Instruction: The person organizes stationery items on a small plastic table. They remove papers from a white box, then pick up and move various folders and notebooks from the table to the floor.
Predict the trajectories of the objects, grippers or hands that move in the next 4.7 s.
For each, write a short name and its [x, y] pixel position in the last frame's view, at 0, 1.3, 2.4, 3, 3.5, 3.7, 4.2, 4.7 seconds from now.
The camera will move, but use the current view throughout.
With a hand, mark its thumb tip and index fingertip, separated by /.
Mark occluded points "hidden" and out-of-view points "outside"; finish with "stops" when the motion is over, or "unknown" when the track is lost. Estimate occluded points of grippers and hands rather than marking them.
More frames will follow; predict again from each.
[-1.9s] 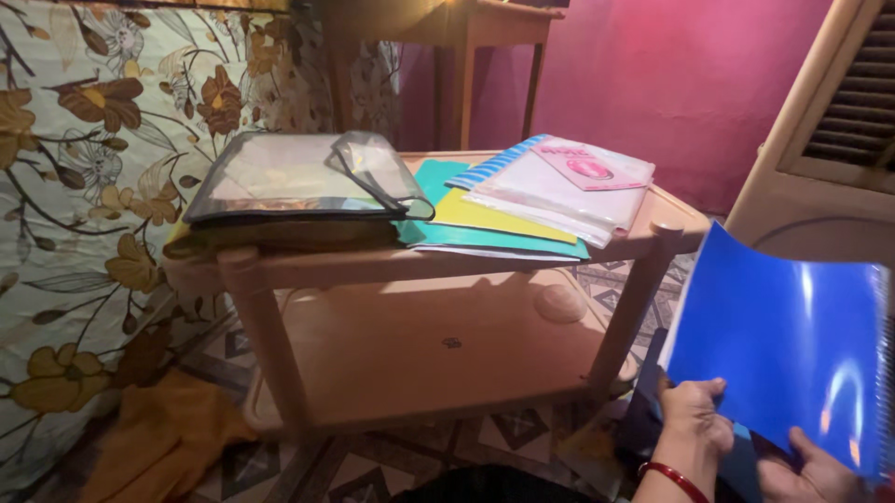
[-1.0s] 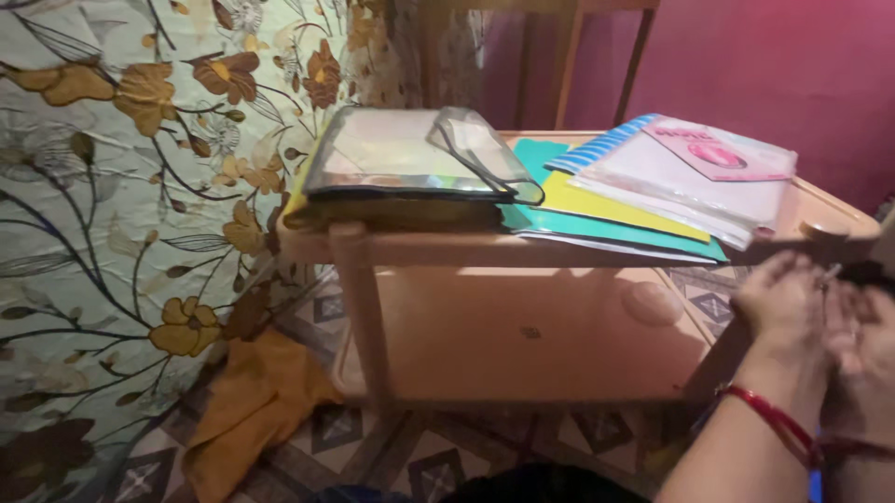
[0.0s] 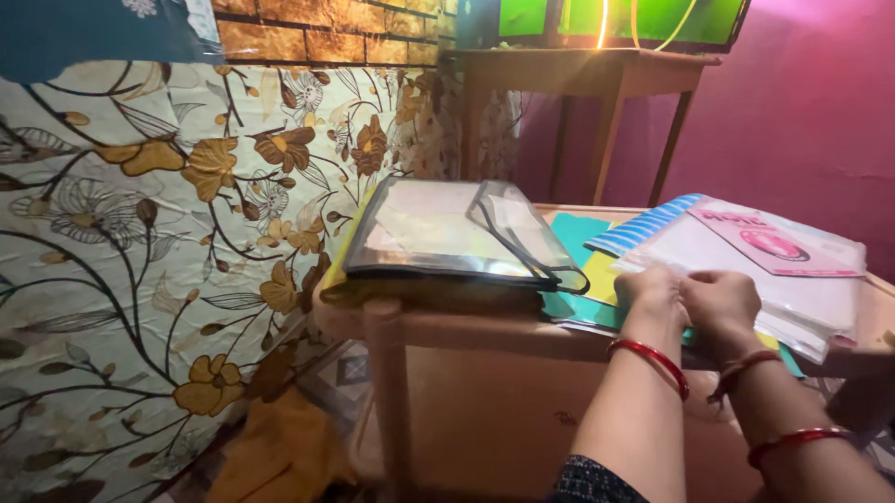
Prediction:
plastic paper sleeve with pink booklet: [755, 265] [761, 259] [760, 323] [765, 358] [766, 348] [774, 356] [784, 360] outside
left hand: [668, 275]/[657, 269] [658, 294]/[653, 291] [667, 361]/[655, 340] [681, 414]/[629, 350] [686, 416]/[631, 344] [685, 416]/[631, 342] [713, 426]/[644, 345] [839, 494]/[785, 402]
right hand: [690, 278]/[697, 280] [699, 284]/[708, 287] [797, 387]/[786, 388] [802, 425]/[783, 408] [784, 418]/[777, 395] [786, 424]/[791, 392] [795, 425]/[787, 394] outside/[873, 456]

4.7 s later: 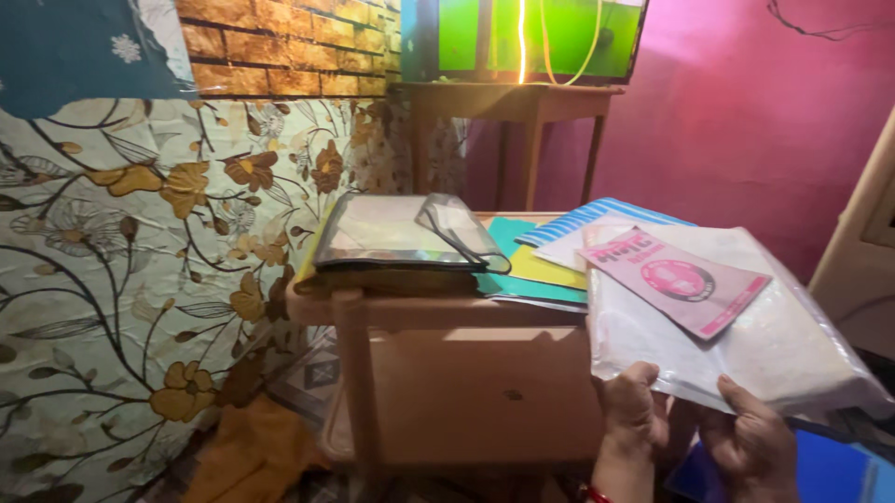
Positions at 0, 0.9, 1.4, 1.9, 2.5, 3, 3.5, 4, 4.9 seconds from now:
plastic paper sleeve with pink booklet: [713, 314] [865, 393] [844, 427] [813, 477] hidden hidden [785, 429] stops
white paper sleeve: [573, 249] [573, 249] [573, 249] [573, 249] [573, 249] [573, 249] [676, 289] [830, 332] [802, 448]
left hand: [658, 370]/[633, 320] [828, 438]/[796, 409] [807, 438]/[789, 422] [769, 408]/[761, 403] [699, 294]/[693, 285] [652, 278]/[638, 273] [667, 329]/[638, 316] [778, 385]/[743, 357] [689, 291]/[676, 280]
right hand: [727, 375]/[705, 362] [819, 441]/[800, 423] [806, 473]/[803, 448] [737, 418]/[741, 431] [752, 292]/[750, 300] [684, 281]/[685, 285] [749, 355]/[747, 348] [861, 420]/[859, 412] [737, 302]/[728, 298]

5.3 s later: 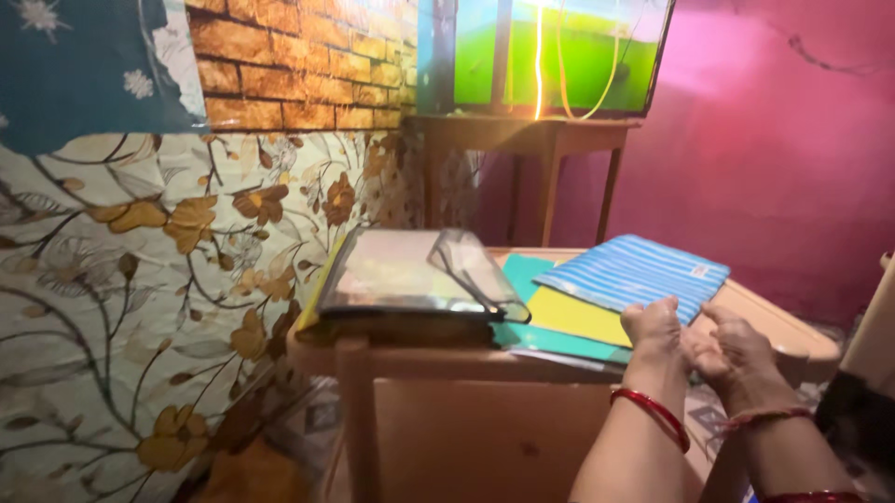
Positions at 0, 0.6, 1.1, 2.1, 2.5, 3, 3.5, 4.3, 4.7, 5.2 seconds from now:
blue and white striped folder: [636, 277] [636, 277] [663, 262] [725, 325] [749, 354] [754, 326] [706, 369] outside outside outside
left hand: [676, 290]/[661, 289] [642, 300]/[642, 299] [641, 288]/[632, 297] [650, 318]/[653, 321] [651, 332]/[648, 328] [664, 323]/[646, 299] [661, 394]/[638, 354] outside/[865, 444] outside [858, 467]/[834, 465]
right hand: [705, 305]/[698, 305] [691, 297]/[694, 300] [714, 295]/[718, 298] [777, 373]/[785, 361] [823, 421]/[807, 393] [778, 381]/[761, 360] [753, 430]/[742, 432] outside outside outside

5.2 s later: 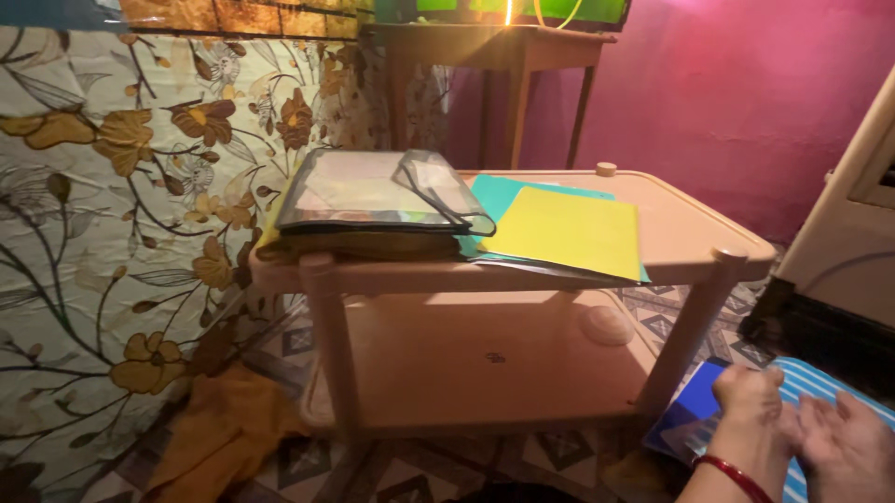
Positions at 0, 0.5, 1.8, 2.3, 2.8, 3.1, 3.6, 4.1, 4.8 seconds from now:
thin yellow folder: [566, 233] [566, 233] [688, 290] [752, 307] [843, 368] [846, 458] [770, 405] stops
teal folder: [501, 203] [501, 203] [501, 203] [501, 203] [501, 203] [501, 203] [501, 203] [501, 203] [596, 248]
left hand: [770, 344]/[752, 345] [612, 256]/[608, 269] [683, 330]/[671, 303] [712, 369]/[699, 353] [774, 413]/[734, 394] [737, 380]/[704, 358] [641, 269]/[633, 269] [611, 268]/[608, 272] [603, 285]/[597, 280]
right hand: [817, 379]/[809, 376] [660, 262]/[653, 266] [760, 344]/[764, 331] [778, 392]/[792, 383] [842, 450]/[826, 440] [800, 401]/[769, 398] [682, 266]/[676, 273] [638, 262]/[644, 262] [646, 276]/[640, 274]

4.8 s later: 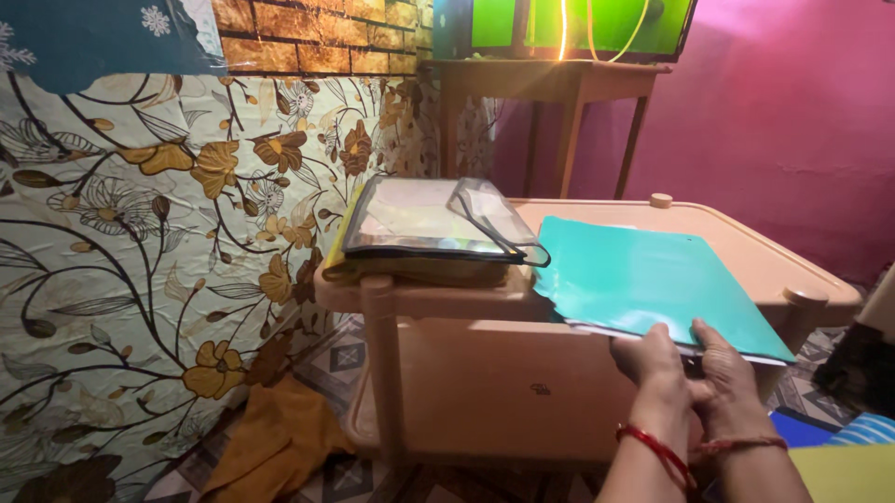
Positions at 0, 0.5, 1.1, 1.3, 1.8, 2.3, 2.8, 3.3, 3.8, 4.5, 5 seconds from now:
teal folder: [650, 286] [775, 332] outside outside outside stops
clear document pouch with black trim: [438, 218] [438, 218] [438, 218] [438, 218] [438, 218] [438, 218] [438, 218] [468, 223] [634, 286] [726, 334] [827, 345]
left hand: [658, 325]/[651, 319] [728, 358]/[718, 344] outside/[877, 429] [888, 464]/[836, 459] [801, 340]/[784, 333] [613, 255]/[599, 258] [476, 235]/[475, 249] [463, 230]/[461, 249] [601, 329]/[567, 301] [679, 389]/[681, 378] [753, 410]/[734, 384]
right hand: [705, 318]/[697, 315] [811, 387]/[820, 375] outside outside [851, 372]/[850, 373] [651, 257]/[643, 260] [516, 233]/[504, 239] [539, 252]/[547, 252] [696, 342]/[696, 337] [776, 429]/[770, 416] [860, 461]/[841, 438]

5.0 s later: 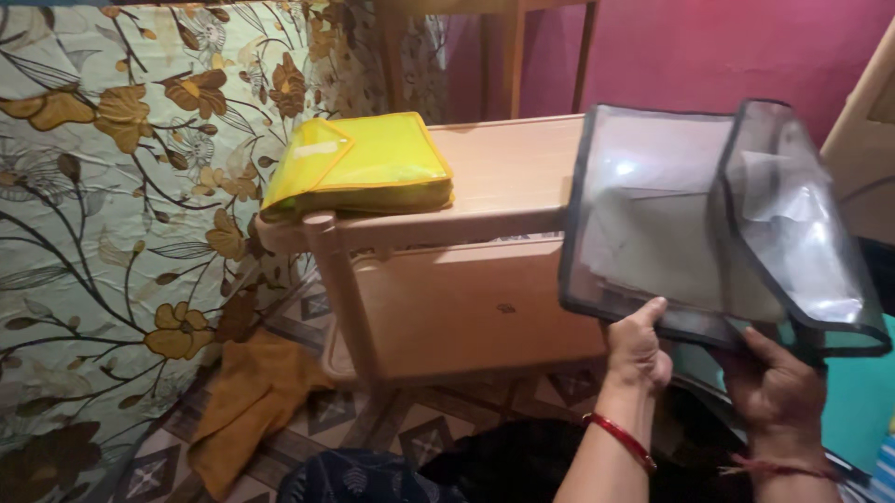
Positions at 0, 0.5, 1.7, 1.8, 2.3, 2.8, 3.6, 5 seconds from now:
clear document pouch with black trim: [706, 226] [839, 265] [664, 362] stops
thick yellow document pouch: [359, 165] [359, 165] [359, 165] [359, 165] [359, 165] [359, 165] [379, 151] [516, 194]
left hand: [662, 300]/[649, 280] [777, 329]/[775, 326] [759, 289]/[727, 280] [732, 259]/[710, 252] [537, 160]/[520, 167] [423, 168]/[421, 172] [424, 176]/[416, 180] [501, 266]/[472, 242]
right hand: [751, 331]/[739, 315] [866, 387]/[860, 369] [860, 331]/[843, 336] [811, 295]/[787, 295] [558, 183]/[550, 182] [434, 173]/[436, 185] [450, 153]/[459, 170] [568, 254]/[567, 233]

